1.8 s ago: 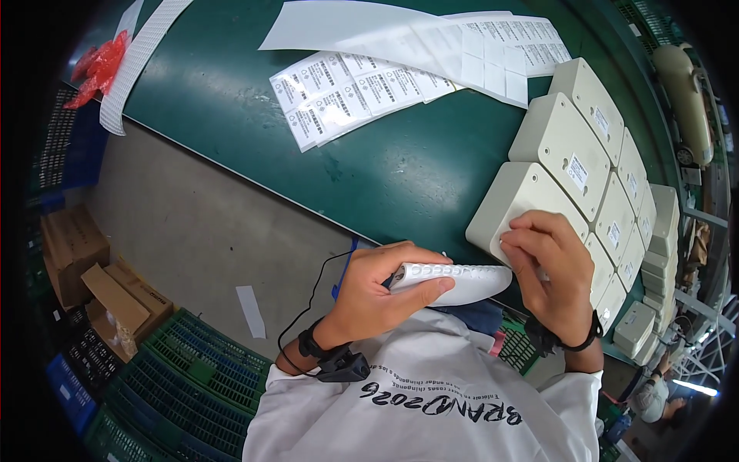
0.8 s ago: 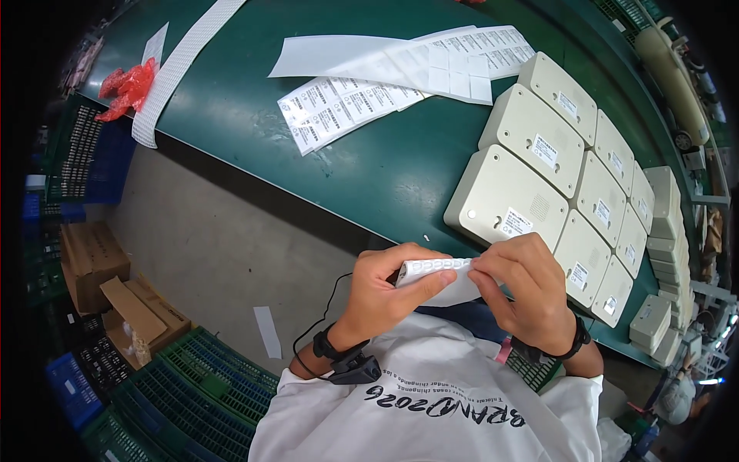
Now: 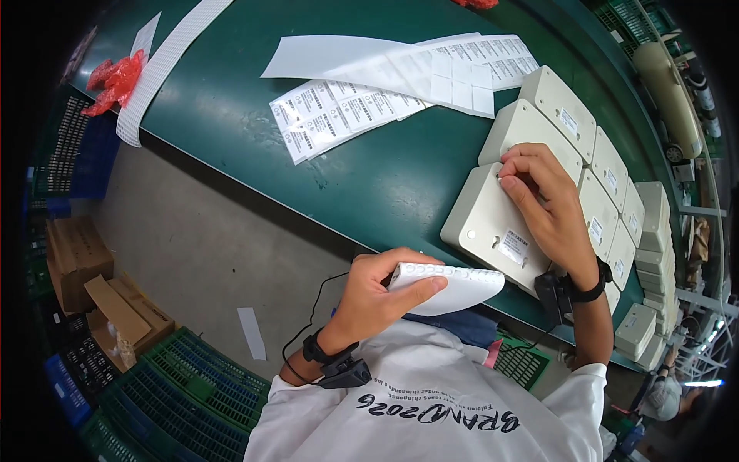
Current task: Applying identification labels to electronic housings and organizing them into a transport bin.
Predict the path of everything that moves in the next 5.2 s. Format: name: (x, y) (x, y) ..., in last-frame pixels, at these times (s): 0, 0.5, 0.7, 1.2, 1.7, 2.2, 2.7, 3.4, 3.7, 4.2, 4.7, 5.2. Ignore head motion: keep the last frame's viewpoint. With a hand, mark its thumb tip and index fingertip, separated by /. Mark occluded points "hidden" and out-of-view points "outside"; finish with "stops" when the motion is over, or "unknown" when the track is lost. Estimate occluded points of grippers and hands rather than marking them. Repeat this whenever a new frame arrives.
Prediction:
white sheet of adhesive pads: (447, 286) (447, 286) (449, 288) (452, 290) (450, 293) (472, 317) (475, 327) (459, 306) (460, 302) (465, 301) stops
left hand: (439, 286)/(438, 268) (439, 286)/(438, 268) (442, 283)/(440, 267) (444, 288)/(442, 270) (444, 289)/(443, 270) (463, 321)/(466, 302) (477, 325)/(479, 306) (458, 308)/(456, 288) (456, 304)/(453, 283) (464, 304)/(461, 283) stops
right hand: (511, 181)/(508, 174) (519, 190)/(509, 176) (516, 182)/(510, 170) (510, 180)/(508, 173) (517, 201)/(507, 181) (503, 322)/(508, 306) (512, 319)/(525, 319) (544, 278)/(568, 254) (535, 283)/(553, 260) (536, 282)/(556, 265) (529, 298)/(531, 287) (562, 231)/(572, 201)

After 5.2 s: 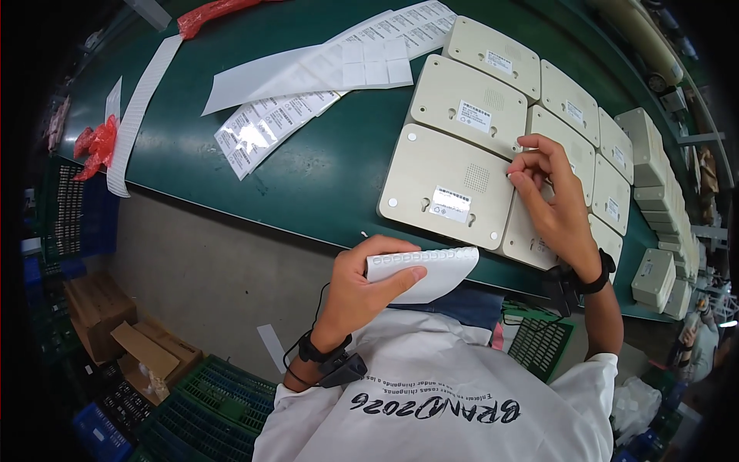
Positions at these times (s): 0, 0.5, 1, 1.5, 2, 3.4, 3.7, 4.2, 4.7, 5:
white sheet of adhesive pads: (424, 273) (423, 273) (424, 275) (431, 276) (452, 292) (445, 290) (449, 289) (472, 298) (475, 296) (481, 300)
small round white pad: hidden hidden (545, 189) (523, 183) (529, 185) stops
small round white pad: hidden hidden hidden hidden hidden hidden (574, 241) (566, 266) stops
left hand: (423, 275)/(415, 252) (423, 276)/(417, 254) (423, 278)/(418, 256) (427, 282)/(422, 260) (447, 294)/(442, 270) (442, 292)/(438, 273) (442, 293)/(439, 272) (466, 304)/(464, 283) (469, 302)/(468, 281) (474, 304)/(475, 283)
right hand: (520, 180)/(523, 144) (524, 197)/(515, 172) (557, 193)/(551, 176) (535, 193)/(532, 178) (534, 277)/(530, 248) (516, 246)/(520, 237) (573, 251)/(575, 247) (574, 268)/(574, 266) (566, 275)/(572, 265) (564, 282)/(569, 272)

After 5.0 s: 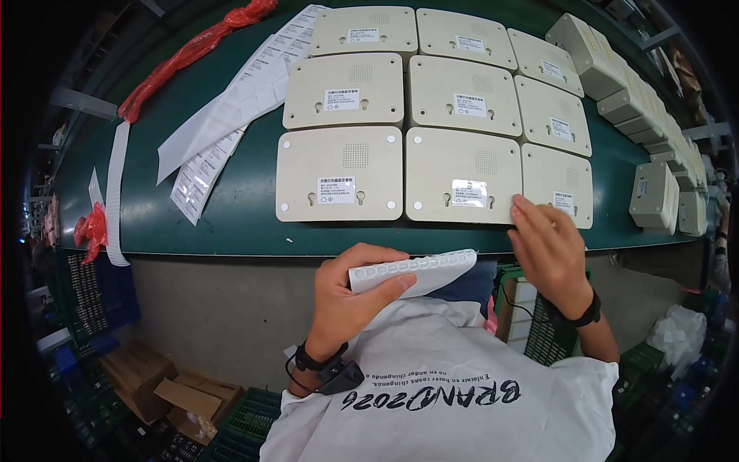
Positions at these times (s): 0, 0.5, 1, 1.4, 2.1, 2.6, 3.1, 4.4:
white sheet of adhesive pads: (413, 274) (418, 280) (408, 272) (407, 272) (433, 284) (471, 325) (470, 309) (482, 289)
small round white pad: hidden hidden (468, 246) (513, 149) stops
left hand: (408, 280)/(400, 259) (413, 288)/(405, 266) (407, 278)/(398, 258) (403, 279)/(394, 258) (425, 290)/(418, 269) (448, 320)/(453, 300) (470, 302)/(476, 286) (470, 288)/(473, 267)
right hand: (525, 230)/(523, 217) (507, 248)/(512, 236) (487, 255)/(484, 247) (525, 155)/(522, 149) (505, 236)/(507, 190) (496, 315)/(493, 296) (501, 292)/(503, 293) (531, 228)/(534, 221)

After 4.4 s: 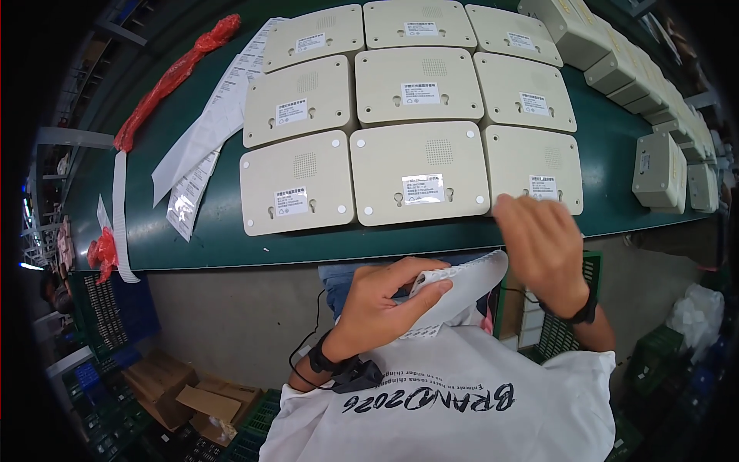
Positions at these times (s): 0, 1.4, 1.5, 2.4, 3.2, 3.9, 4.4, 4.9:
white sheet of adhesive pads: (455, 289) (457, 286) (460, 287) (456, 305) (459, 302) (477, 280) (460, 268) (462, 266)
small round white pad: hidden hidden hidden hidden hidden hidden (590, 192) (602, 174)
left hand: (442, 288)/(444, 266) (443, 288)/(443, 264) (445, 290)/(445, 266) (437, 302)/(440, 279) (453, 294)/(458, 279) (474, 282)/(478, 265) (442, 254)/(438, 248) (442, 255)/(441, 246)
right hand: (507, 219)/(509, 211) (511, 161)/(506, 133) (510, 163)/(505, 132) (481, 278)/(480, 229) (480, 286)/(489, 270) (500, 279)/(518, 276) (582, 202)/(586, 191) (598, 190)/(599, 181)

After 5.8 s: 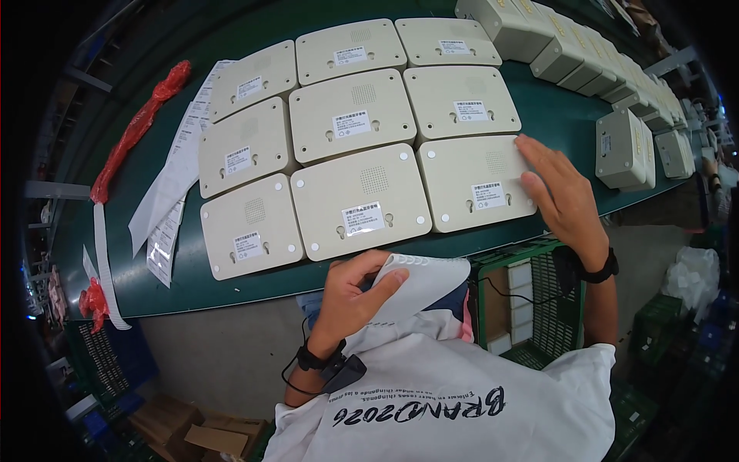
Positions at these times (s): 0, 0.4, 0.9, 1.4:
white sheet of adhesive pads: (419, 284) (437, 307) (422, 315) (410, 286)
left hand: (403, 277)/(402, 264) (408, 301)/(408, 280) (423, 316)/(422, 294) (404, 286)/(399, 268)
right hand: (529, 172)/(523, 147) (503, 239)/(500, 196) (456, 299)/(458, 292) (518, 146)/(526, 131)

